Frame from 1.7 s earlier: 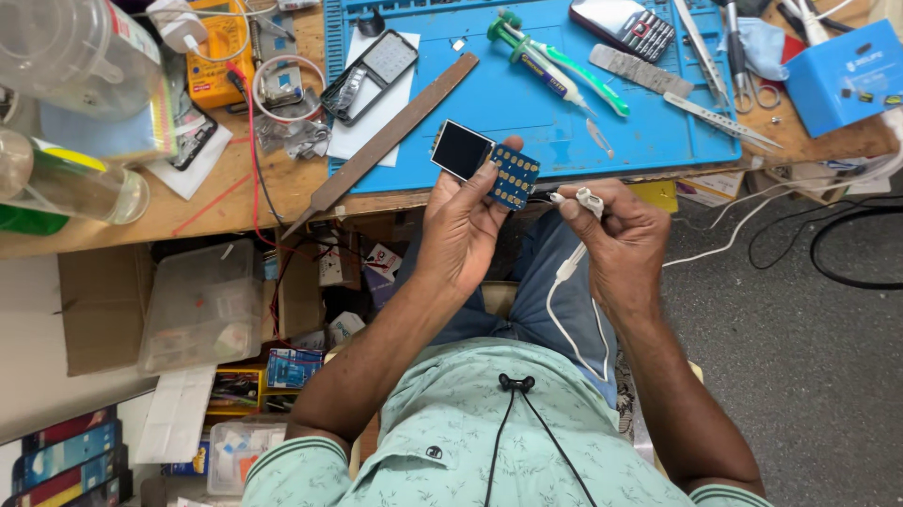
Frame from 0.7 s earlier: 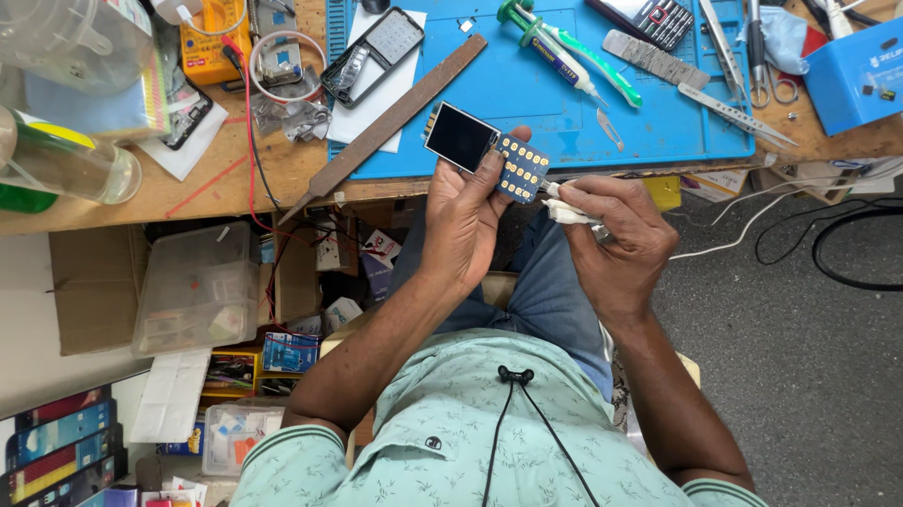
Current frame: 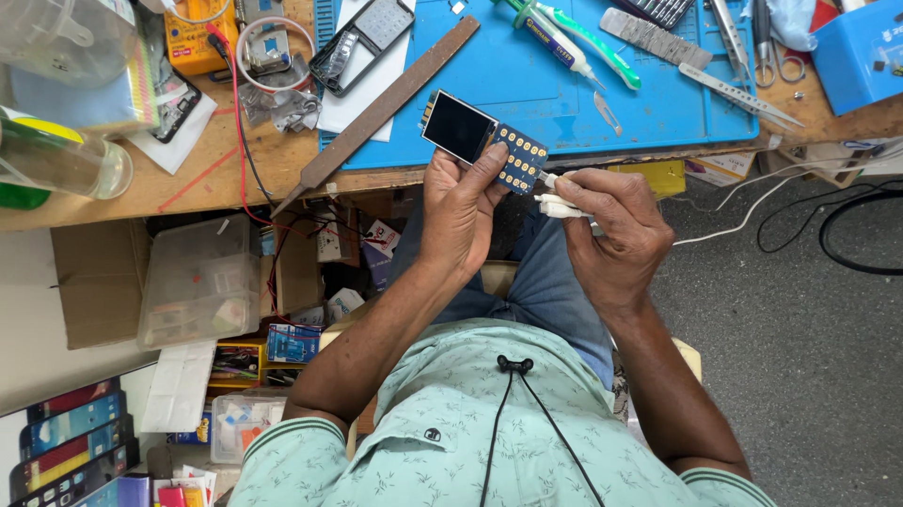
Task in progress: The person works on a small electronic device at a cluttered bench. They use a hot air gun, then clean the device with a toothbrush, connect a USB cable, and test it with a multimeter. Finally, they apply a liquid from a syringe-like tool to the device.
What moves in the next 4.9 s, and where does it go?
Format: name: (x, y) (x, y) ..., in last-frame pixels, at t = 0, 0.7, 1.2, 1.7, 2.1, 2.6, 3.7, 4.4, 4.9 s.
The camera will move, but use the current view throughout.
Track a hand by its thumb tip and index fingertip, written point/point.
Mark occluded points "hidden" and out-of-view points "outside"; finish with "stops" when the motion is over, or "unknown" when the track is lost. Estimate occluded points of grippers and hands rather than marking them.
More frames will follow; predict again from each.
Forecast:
phone circuit board with screen: (485, 141) (489, 144) (494, 148) (482, 111) (525, 125) (526, 107) (567, 76) (496, 104) (543, 106)
white multi-plug USB cable: (567, 208) (569, 214) (566, 220) (542, 216) (518, 251) (515, 237) (537, 222) (539, 242) (543, 250)
left hand: (498, 149)/(488, 134) (499, 150)/(489, 140) (508, 160)/(497, 145) (490, 130)/(486, 102) (522, 145)/(523, 118) (511, 141)/(512, 136) (531, 165)/(536, 117) (486, 150)/(494, 140) (494, 152)/(500, 144)
right hand: (560, 197)/(560, 181) (558, 203)/(561, 189) (566, 208)/(561, 196) (532, 248)/(550, 213) (540, 170)/(544, 138) (544, 140)/(541, 123) (582, 124)/(578, 109) (547, 154)/(567, 109) (561, 157)/(561, 132)

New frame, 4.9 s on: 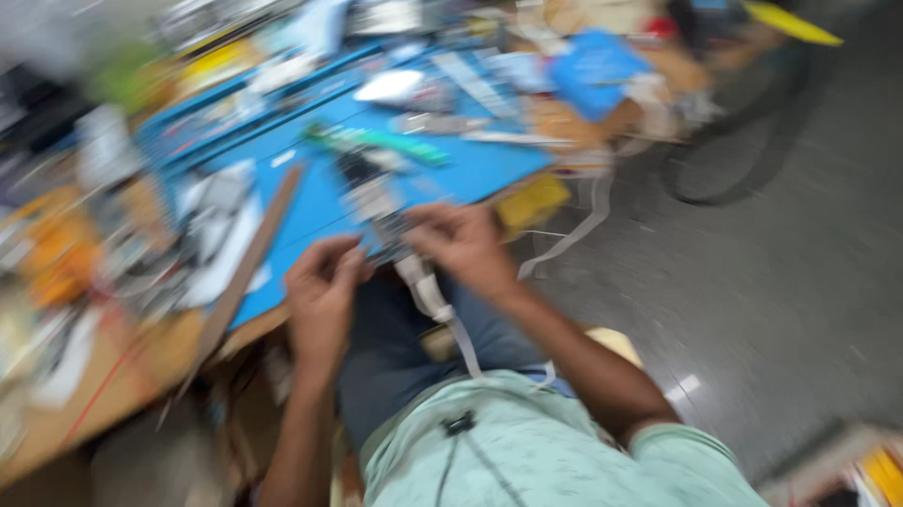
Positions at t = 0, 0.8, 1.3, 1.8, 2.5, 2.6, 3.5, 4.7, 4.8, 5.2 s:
phone circuit board with screen: (375, 204) (351, 196) (318, 206) stops
white multi-plug USB cable: (440, 310) (424, 301) (415, 293) stops
red multimeter probe with lead: (136, 383) (136, 383) (136, 383) (117, 336) (149, 410) (182, 418) outside (352, 382) (351, 354) (375, 359)
black multimeter probe with lead: (156, 365) (156, 365) (156, 365) (144, 329) (170, 400) (197, 412) outside (352, 400) (366, 393) (365, 369)
yellow multimeter: (56, 246) (56, 246) (56, 246) (56, 246) (61, 262) (62, 260) (44, 310) stops
white charger adapter: outside outside outside (20, 217) (43, 177) (43, 177) hidden hidden hidden hidden
left hand: (357, 253)/(361, 244) (196, 381)/(175, 371) (125, 341)/(73, 331) (153, 326)/(130, 310) (174, 410)/(151, 387) (200, 423)/(190, 404) outside (332, 365)/(312, 336) (312, 355)/(307, 329) (353, 351)/(335, 341)
right hand: (412, 234)/(405, 214) (379, 207)/(378, 184) (280, 243)/(269, 223) (52, 228)/(13, 183) (86, 239)/(93, 227) (95, 238)/(98, 228) (247, 470)/(201, 423) (346, 378)/(311, 365) (338, 367)/(311, 353) (354, 363)/(340, 343)

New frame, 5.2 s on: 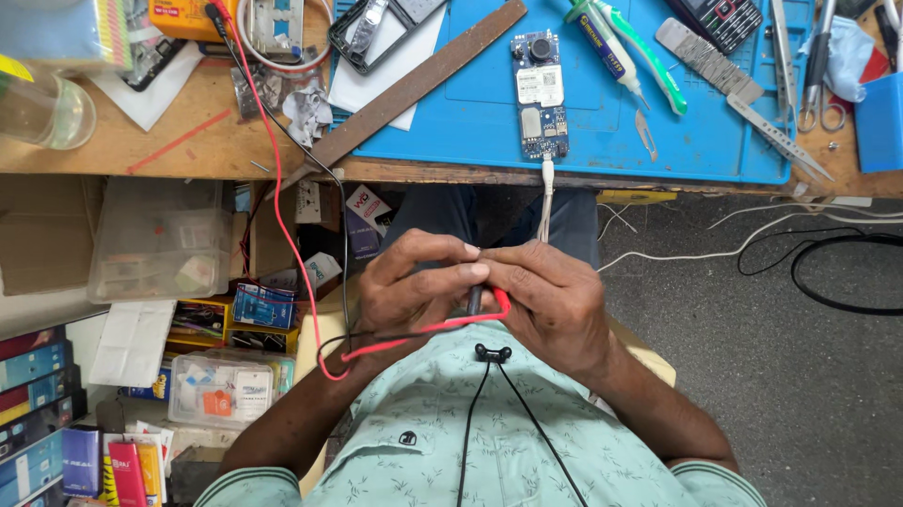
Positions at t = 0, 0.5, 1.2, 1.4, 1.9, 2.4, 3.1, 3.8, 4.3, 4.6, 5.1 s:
red multimeter probe with lead: (501, 299) (629, 191) (709, 397) (759, 389) (459, 455) (625, 235) (605, 107) (601, 107) stops
black multimeter probe with lead: (476, 296) (465, 257) (492, 287) (487, 281) (541, 293) (436, 185) (493, 108) (501, 108) (512, 106) stops
left hand: (481, 274)/(484, 262) (484, 234)/(505, 219) (520, 322)/(525, 317) (498, 282)/(504, 276) (585, 288)/(600, 265) (481, 162)/(463, 144) (521, 137)/(514, 116) (523, 139)/(517, 119) (528, 131)/(524, 113) stops
right hand: (476, 287)/(478, 261) (613, 191)/(619, 164) (718, 457)/(741, 397) (764, 454)/(765, 402) (425, 502)/(429, 474) (576, 206)/(578, 222) (576, 111)/(591, 95) (572, 111)/(584, 97) stops

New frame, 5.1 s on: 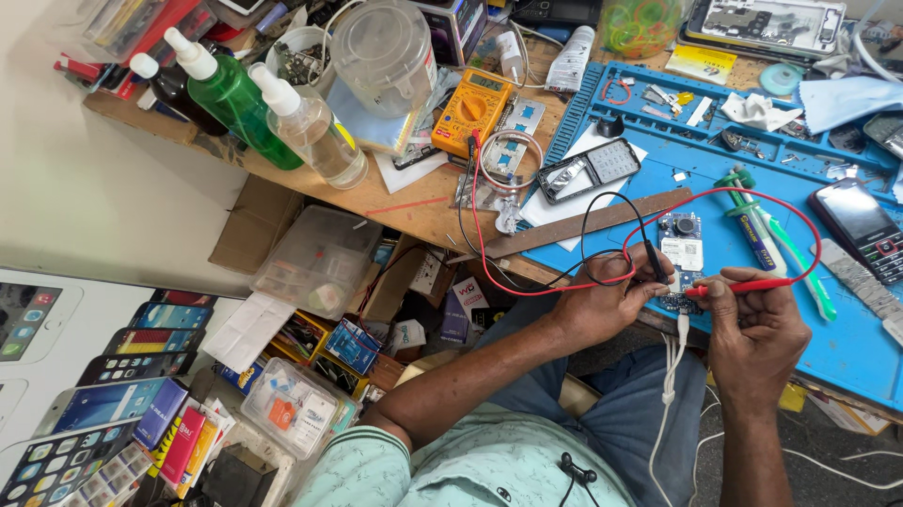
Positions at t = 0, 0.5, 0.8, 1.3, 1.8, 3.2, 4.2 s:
red multimeter probe with lead: (741, 287) (742, 294) (744, 300) (742, 308) (742, 305) (764, 328) (817, 385)
black multimeter probe with lead: (655, 262) (656, 265) (657, 270) (643, 274) (643, 274) (632, 266) (613, 291)
left hand: (667, 290)/(666, 274) (664, 290)/(666, 275) (664, 293)/(667, 278) (652, 301)/(658, 287) (658, 297)/(661, 279) (652, 298)/(643, 278) (638, 291)/(666, 282)
right hand: (715, 282)/(725, 278) (717, 286)/(728, 285) (717, 295)/(727, 296) (715, 303)/(729, 298) (712, 297)/(727, 292) (740, 326)/(759, 321) (781, 367)/(789, 363)

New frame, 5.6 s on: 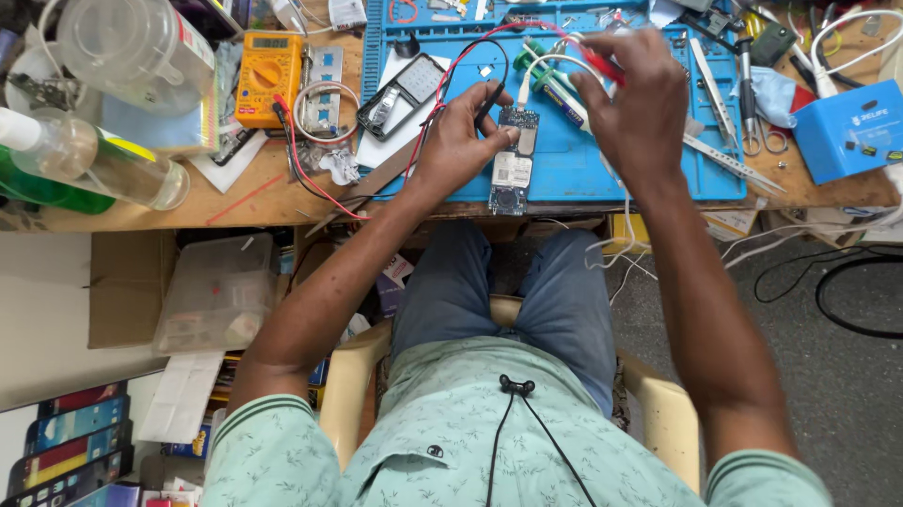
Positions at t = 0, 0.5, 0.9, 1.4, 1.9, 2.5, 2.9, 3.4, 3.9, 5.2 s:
white multi-plug USB cable: (593, 77) (600, 52) (576, 31) stops
red multimeter probe with lead: (604, 66) (633, 64) (626, 37) (606, 168) (560, 165) (630, 185) (486, 234) (384, 209) (387, 200) (477, 271)
black multimeter probe with lead: (488, 104) (490, 113) (496, 116) (472, 178) (475, 166) (458, 199) (422, 198) hidden hidden (397, 224)
left hand: (517, 135)/(508, 104) (514, 145)/(501, 86) (520, 137)/(500, 91) (495, 147)/(499, 110) (499, 158)/(490, 138) (500, 181)/(499, 160) (465, 192)/(468, 191) (375, 166)/(380, 168) (375, 174)/(385, 176) (433, 204)/(391, 157)
right hand: (569, 80)/(585, 51) (627, 68)/(629, 64) (596, 38)/(612, 25) (567, 147)/(571, 139) (535, 155)/(542, 138) (581, 176)/(586, 156) (685, 256)/(669, 250) outside outside (486, 248)/(468, 231)

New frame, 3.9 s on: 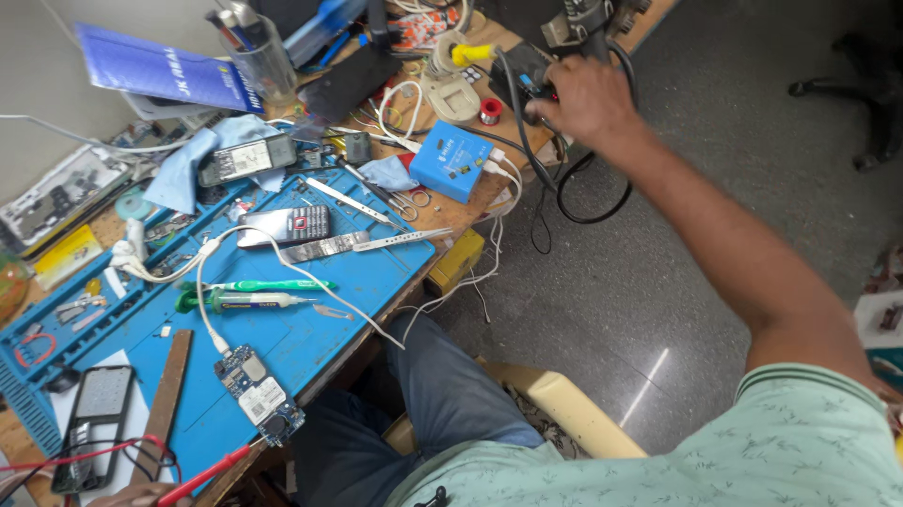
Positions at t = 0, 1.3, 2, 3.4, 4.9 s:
red multimeter probe with lead: (206, 476) outside (336, 438) (296, 351) (294, 357)
black multimeter probe with lead: hidden outside (242, 488) (242, 409) (250, 411)
left hand: (169, 470)/(185, 457) outside (248, 430)/(187, 420) (256, 383)/(230, 382) (262, 383)/(238, 382)
right hand: (536, 104)/(556, 77) outside (294, 418)/(286, 419) (287, 352)/(263, 343) (280, 360)/(262, 349)

